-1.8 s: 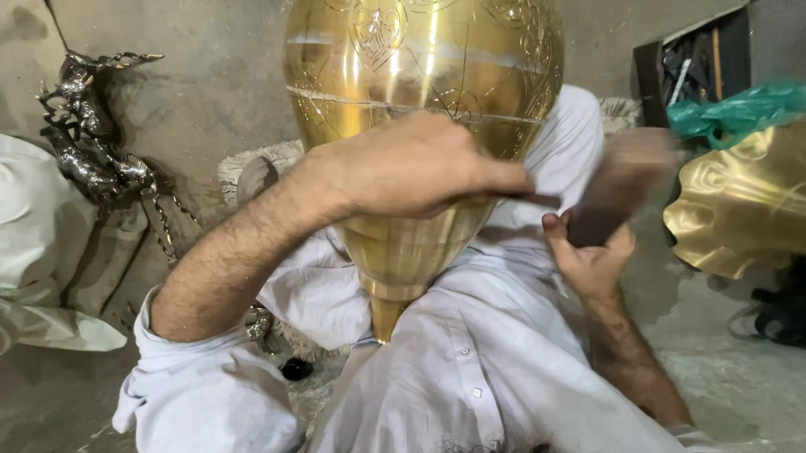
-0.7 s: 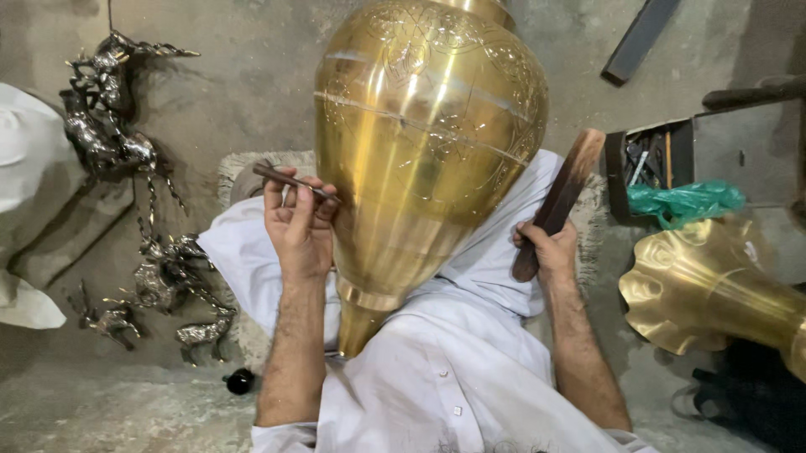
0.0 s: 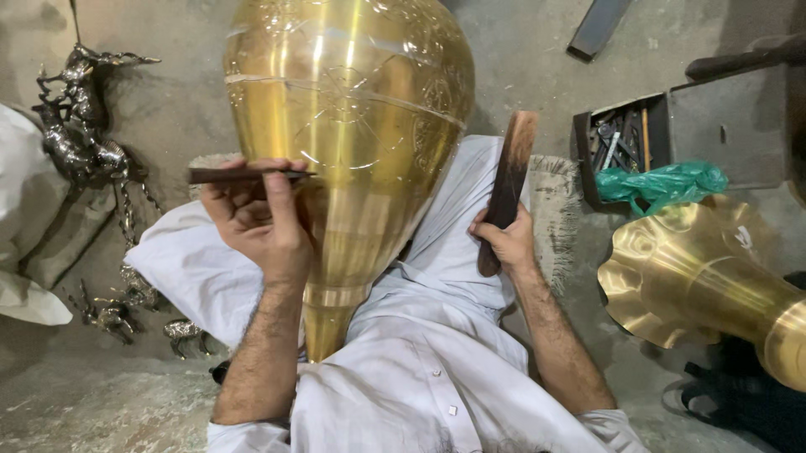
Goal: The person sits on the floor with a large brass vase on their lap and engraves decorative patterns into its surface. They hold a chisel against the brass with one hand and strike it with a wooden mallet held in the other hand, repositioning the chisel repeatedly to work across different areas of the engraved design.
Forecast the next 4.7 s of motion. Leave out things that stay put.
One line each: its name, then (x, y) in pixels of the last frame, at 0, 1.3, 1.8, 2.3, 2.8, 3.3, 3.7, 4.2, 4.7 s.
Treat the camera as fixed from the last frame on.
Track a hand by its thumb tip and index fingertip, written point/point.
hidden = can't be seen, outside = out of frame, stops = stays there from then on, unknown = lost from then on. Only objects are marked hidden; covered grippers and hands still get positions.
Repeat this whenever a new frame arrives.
large engraved brass vase: (346, 120) (265, 144) (253, 135) (275, 136) (274, 134) (289, 119) (276, 117) (269, 124) (250, 131)
small dark metal chisel: (252, 175) (65, 223) (36, 224) (54, 219) (131, 164) (160, 116) (149, 92) (137, 100) (119, 129)
flat wooden mallet: (508, 191) (378, 211) (305, 184) (337, 189) (412, 191) (448, 169) (435, 164) (422, 166) (411, 173)
left hand: (274, 174)/(242, 166) (79, 221)/(59, 211) (46, 214)/(19, 204) (66, 222)/(52, 210) (146, 178)/(130, 152) (179, 137)/(161, 103) (170, 117)/(152, 80) (159, 121)/(140, 87) (137, 145)/(121, 118)
right hand: (457, 207)/(473, 188) (345, 201)/(357, 203) (281, 161)/(288, 160) (304, 176)/(314, 169) (372, 187)/(390, 182) (410, 175)/(422, 171) (397, 163)/(410, 161) (385, 161)/(398, 159) (374, 167)/(388, 164)

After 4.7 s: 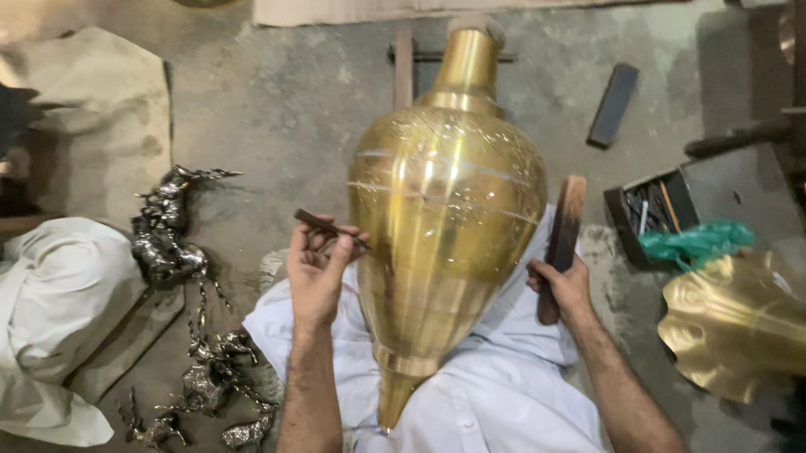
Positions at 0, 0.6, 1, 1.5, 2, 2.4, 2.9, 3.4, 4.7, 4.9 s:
large engraved brass vase: (441, 223) (417, 229) (408, 228) (413, 226) (410, 228) (416, 228) (426, 231) (442, 233) (458, 223) (459, 221)
small dark metal chisel: (331, 228) (269, 234) (265, 228) (270, 228) (269, 230) (271, 230) (275, 238) (300, 231) (453, 121) (459, 106)
flat wooden mallet: (562, 249) (526, 252) (507, 252) (506, 249) (501, 250) (506, 253) (524, 260) (554, 266) (630, 203) (639, 178)
left hand: (346, 240)/(330, 219) (280, 231)/(269, 215) (268, 213)/(258, 206) (274, 214)/(266, 208) (272, 215)/(265, 209) (274, 214)/(267, 208) (279, 215)/(268, 210) (314, 225)/(298, 210) (462, 146)/(457, 120) (468, 128)/(463, 101)
right hand: (525, 247)/(532, 244) (491, 249)/(502, 244) (474, 244)/(483, 241) (471, 244)/(482, 240) (469, 244)/(477, 242) (471, 244)/(480, 243) (487, 255)/(492, 253) (517, 257)/(521, 259) (601, 226)/(609, 210) (612, 211)/(622, 188)

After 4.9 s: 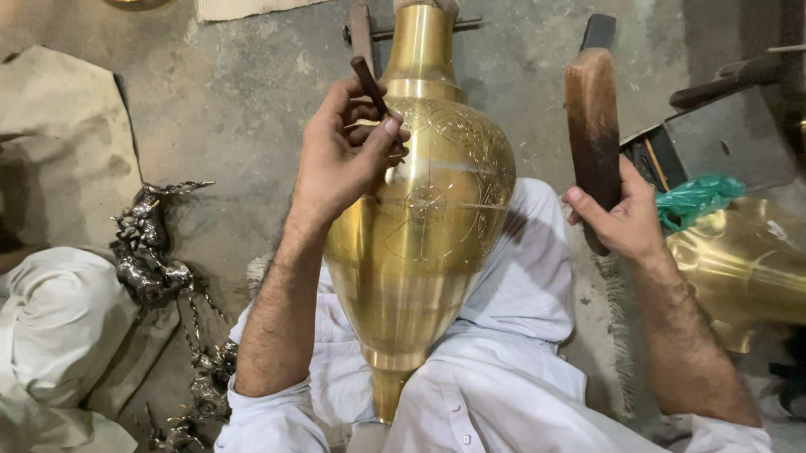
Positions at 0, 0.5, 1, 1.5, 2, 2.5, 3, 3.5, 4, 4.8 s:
small dark metal chisel: (377, 97) (334, 114) (413, 112) (159, 81) (48, 211) (4, 211) (316, 136) (417, 133) (414, 148) (412, 140)
flat wooden mallet: (594, 148) (570, 156) (550, 182) (524, 218) (506, 240) (513, 247) (514, 233) (540, 193) (519, 175) (557, 168)
left hand: (390, 121)/(381, 90) (346, 131)/(337, 99) (397, 138)/(425, 104) (173, 94)/(164, 68) (43, 205)/(33, 195) (8, 211)/outside (324, 157)/(327, 128) (398, 149)/(436, 137) (388, 157)/(437, 156) (388, 152)/(436, 147)
right hand: (569, 188)/(579, 160) (546, 193)/(555, 172) (519, 216)/(535, 196) (489, 216)/(497, 213) (470, 236)/(478, 228) (475, 244)/(487, 237) (482, 230)/(493, 224) (509, 224)/(526, 195) (499, 220)/(542, 157) (513, 211)/(574, 154)

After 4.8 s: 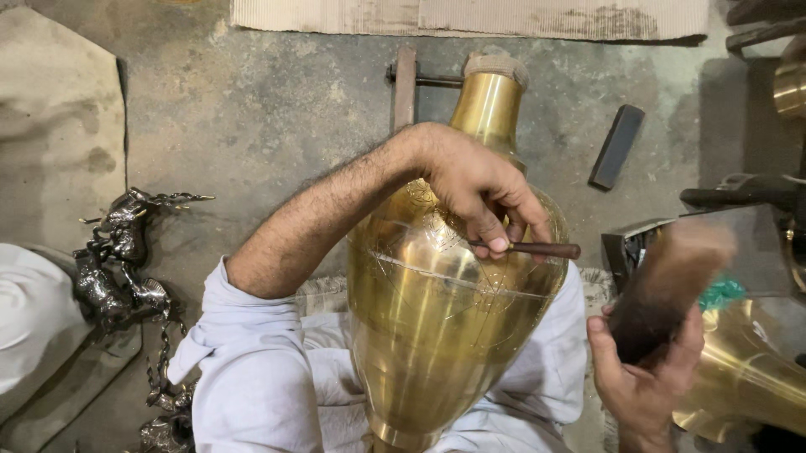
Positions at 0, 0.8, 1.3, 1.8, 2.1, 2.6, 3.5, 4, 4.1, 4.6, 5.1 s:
small dark metal chisel: (526, 248) (527, 250) (524, 241) (524, 207) (530, 229) (528, 238) (522, 238) (522, 229) (519, 228) (512, 218) (506, 215)
flat wooden mallet: (662, 297) (651, 299) (676, 281) (650, 304) (618, 276) (639, 253) (693, 208) (607, 219) (656, 197) (660, 184) (599, 177)
left hand: (501, 258)/(548, 258) (499, 259)/(548, 262) (501, 252)/(551, 247) (501, 229)/(529, 215) (509, 242)/(548, 232) (502, 251)/(546, 245) (498, 252)/(546, 243) (496, 244)/(540, 233) (497, 243)/(542, 230) (491, 240)/(536, 219) (486, 238)/(519, 216)
right hand: (596, 325)/(692, 292) (596, 317)/(681, 284) (600, 308)/(698, 271) (629, 328)/(634, 292) (566, 331)/(571, 311) (587, 303)/(620, 292) (592, 285)/(631, 266) (591, 292)/(623, 250) (601, 274)/(630, 260) (616, 259)/(645, 241) (602, 262)/(621, 223)

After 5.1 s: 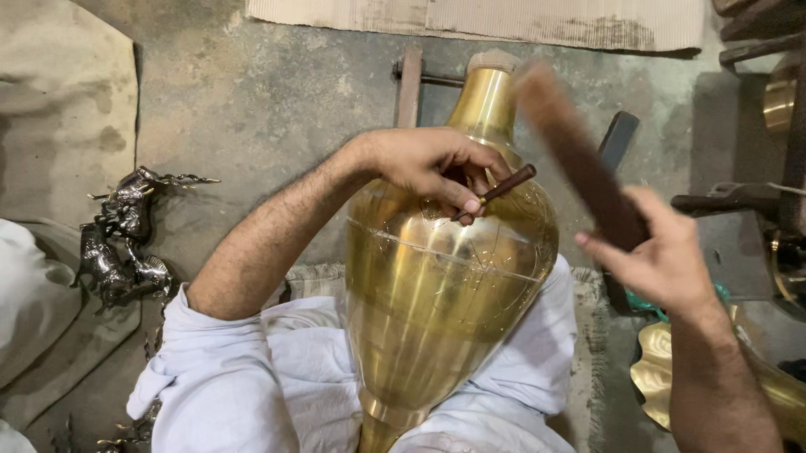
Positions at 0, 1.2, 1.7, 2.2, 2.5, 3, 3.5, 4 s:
small dark metal chisel: (496, 191) (484, 186) (482, 187) (482, 184) (478, 186) (475, 185) (470, 191) (466, 194)
flat wooden mallet: (584, 164) (568, 157) (619, 115) (585, 126) (551, 149) (552, 141) (567, 125) (552, 132)
left hand: (477, 211)/(508, 194) (465, 210)/(496, 182) (465, 210)/(493, 182) (464, 209)/(492, 176) (463, 207)/(493, 178) (460, 209)/(487, 172) (455, 218)/(480, 182) (452, 221)/(474, 180)
right hand: (584, 243)/(603, 206) (582, 235)/(597, 193) (584, 213)/(607, 153) (583, 211)/(602, 167) (585, 212)/(597, 176) (584, 207)/(593, 169) (579, 191)/(592, 149) (581, 196)/(598, 158)

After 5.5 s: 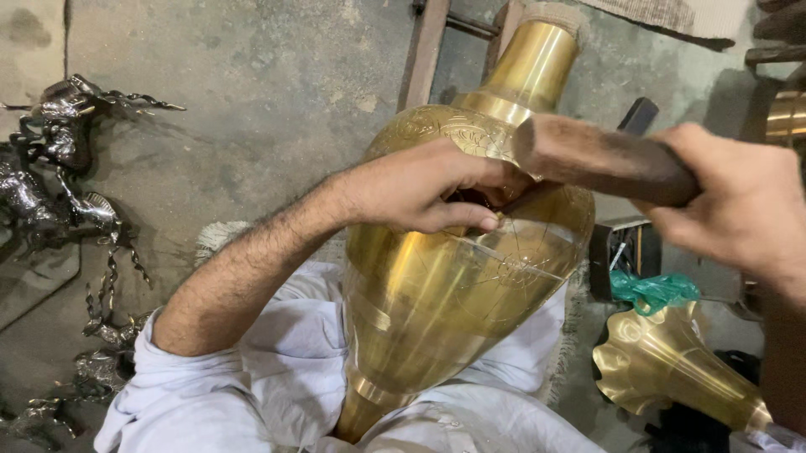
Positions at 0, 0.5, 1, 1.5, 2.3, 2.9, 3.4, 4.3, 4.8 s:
large engraved brass vase: (460, 239) (459, 241) (458, 245) (460, 253) (462, 267) (464, 282) (466, 284) (474, 282) (480, 283)
small dark metal chisel: (523, 200) (528, 196) (529, 197) (525, 196) (522, 196) (511, 209) (488, 201) (450, 204) (443, 212)
flat wooden mallet: (607, 161) (742, 108) (709, 127) (624, 164) (789, 99) (628, 155) (609, 133) (621, 57) (476, 100)
left hand: (500, 222)/(530, 181) (504, 223)/(545, 178) (501, 224)/(538, 185) (501, 231)/(532, 185) (499, 234)/(532, 182) (489, 239)/(517, 187) (477, 233)/(485, 180) (460, 233)/(448, 191) (457, 237)/(445, 206)
right hand: (647, 201)/(659, 161) (659, 206)/(681, 197) (649, 193)/(681, 169) (664, 193)/(673, 163) (656, 188)/(685, 175) (680, 206)/(698, 176) (687, 183)/(698, 141) (643, 117)/(663, 88) (585, 130)/(595, 108)

